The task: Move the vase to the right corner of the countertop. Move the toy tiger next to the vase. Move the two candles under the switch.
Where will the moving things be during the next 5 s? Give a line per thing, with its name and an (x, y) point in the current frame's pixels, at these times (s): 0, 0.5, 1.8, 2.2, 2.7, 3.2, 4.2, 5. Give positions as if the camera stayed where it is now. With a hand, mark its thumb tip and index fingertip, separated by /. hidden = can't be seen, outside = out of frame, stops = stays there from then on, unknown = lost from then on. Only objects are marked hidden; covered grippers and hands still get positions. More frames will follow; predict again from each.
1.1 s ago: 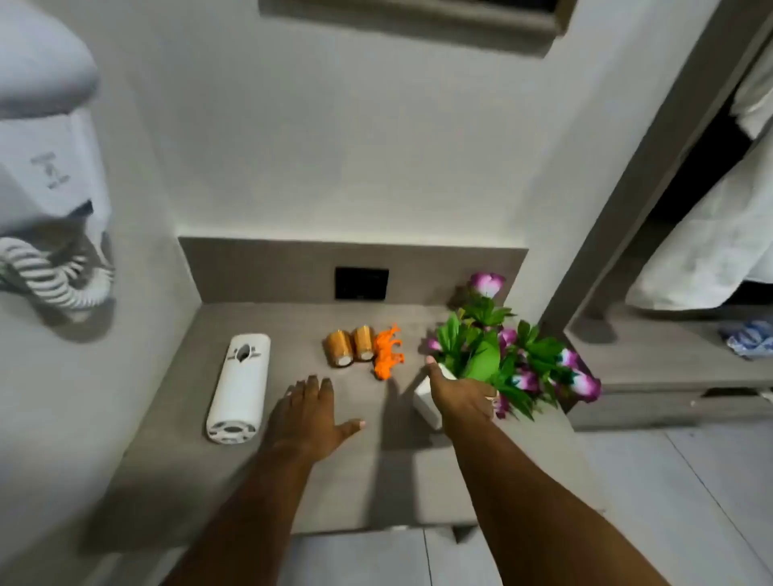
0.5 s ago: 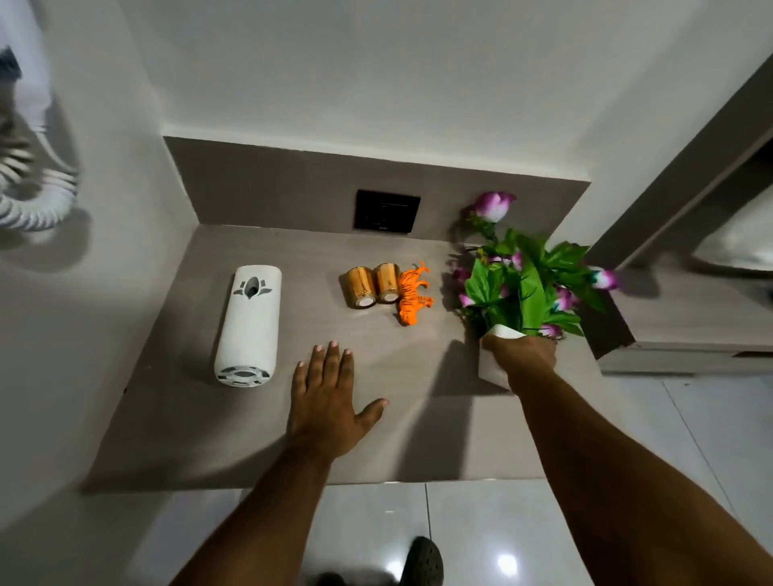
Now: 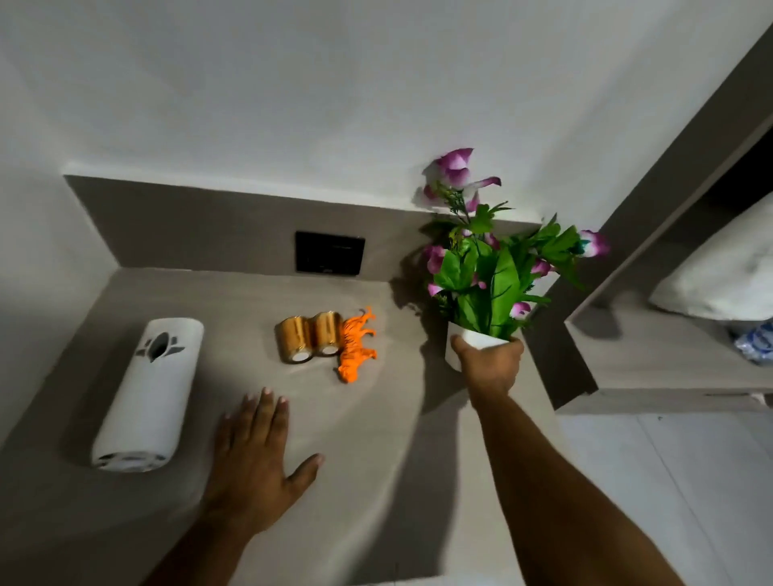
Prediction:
white vase with purple flowers: (489, 284) (524, 267) (509, 266) stops
orange toy tiger: (354, 346) (354, 346) (356, 331) (378, 336) (427, 326) stops
gold candle: (296, 338) (296, 338) (296, 338) (296, 338) (296, 338) (296, 338) (298, 293) (294, 288)
gold candle: (327, 332) (327, 332) (327, 332) (327, 332) (327, 332) (327, 332) (355, 290) (354, 291)
left hand: (319, 454)/(283, 411) (323, 442)/(282, 405) (320, 443)/(283, 396) (320, 442)/(282, 391) (320, 442)/(282, 391) (320, 443)/(282, 390) (312, 310)/(288, 291) (290, 307)/(257, 274)
right hand: (453, 334)/(500, 338) (475, 324)/(520, 319) (342, 348)/(368, 329) (361, 356)/(386, 347) (423, 314)/(423, 338) (423, 306)/(417, 334) (340, 299)/(361, 294) (335, 314)/(364, 299)

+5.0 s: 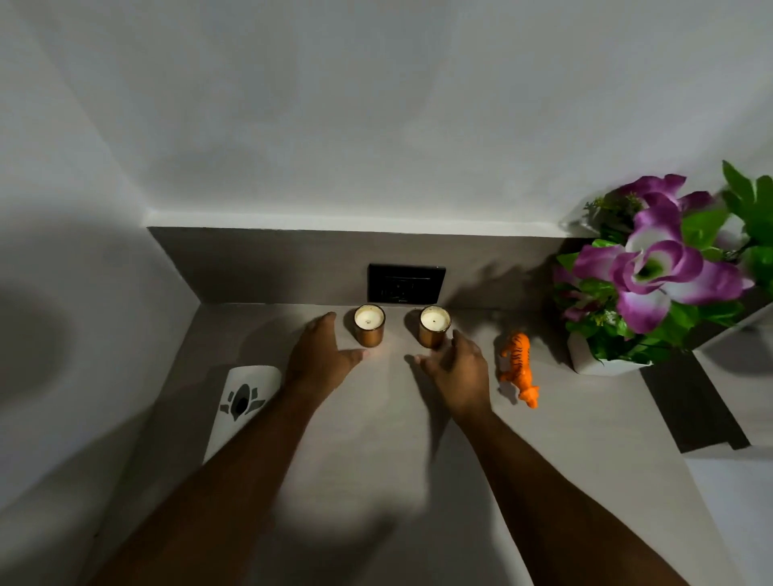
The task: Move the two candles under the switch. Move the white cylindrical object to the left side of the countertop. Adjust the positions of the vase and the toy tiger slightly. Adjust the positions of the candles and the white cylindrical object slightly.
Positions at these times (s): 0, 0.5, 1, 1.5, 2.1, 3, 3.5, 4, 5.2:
orange toy tiger: (521, 367) (521, 367) (521, 367) (521, 367) (521, 367) (521, 367) (521, 367) (531, 346) (533, 358)
white cylindrical air freshener: (239, 413) (250, 439) (247, 355) (210, 299) (202, 303) stops
left hand: (366, 351)/(330, 312) (270, 445)/(253, 442) (265, 355)/(243, 343) (240, 313)/(193, 292) (365, 445)/(345, 394) (390, 430)/(358, 375) (390, 431)/(358, 376) (390, 431)/(360, 375) (384, 337)/(343, 312)
right hand: (414, 356)/(445, 336) (378, 448)/(427, 391) (369, 438)/(420, 381) (366, 422)/(415, 368) (395, 430)/(435, 400) (584, 342)/(643, 340) (577, 333)/(635, 346) (535, 340)/(529, 366) (408, 349)/(448, 326)

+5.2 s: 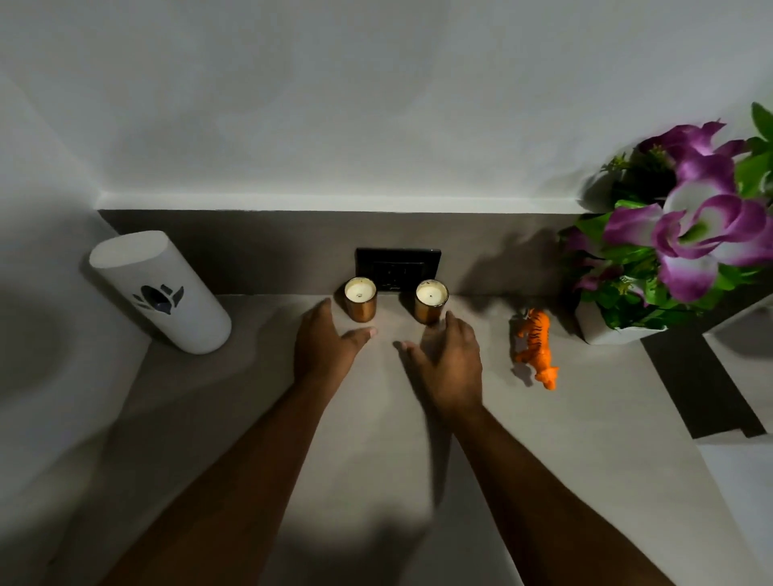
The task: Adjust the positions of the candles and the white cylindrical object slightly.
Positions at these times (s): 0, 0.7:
left hand: (374, 328)/(329, 301) (215, 318)/(149, 316)
right hand: (401, 340)/(444, 314) (354, 429)/(403, 368)

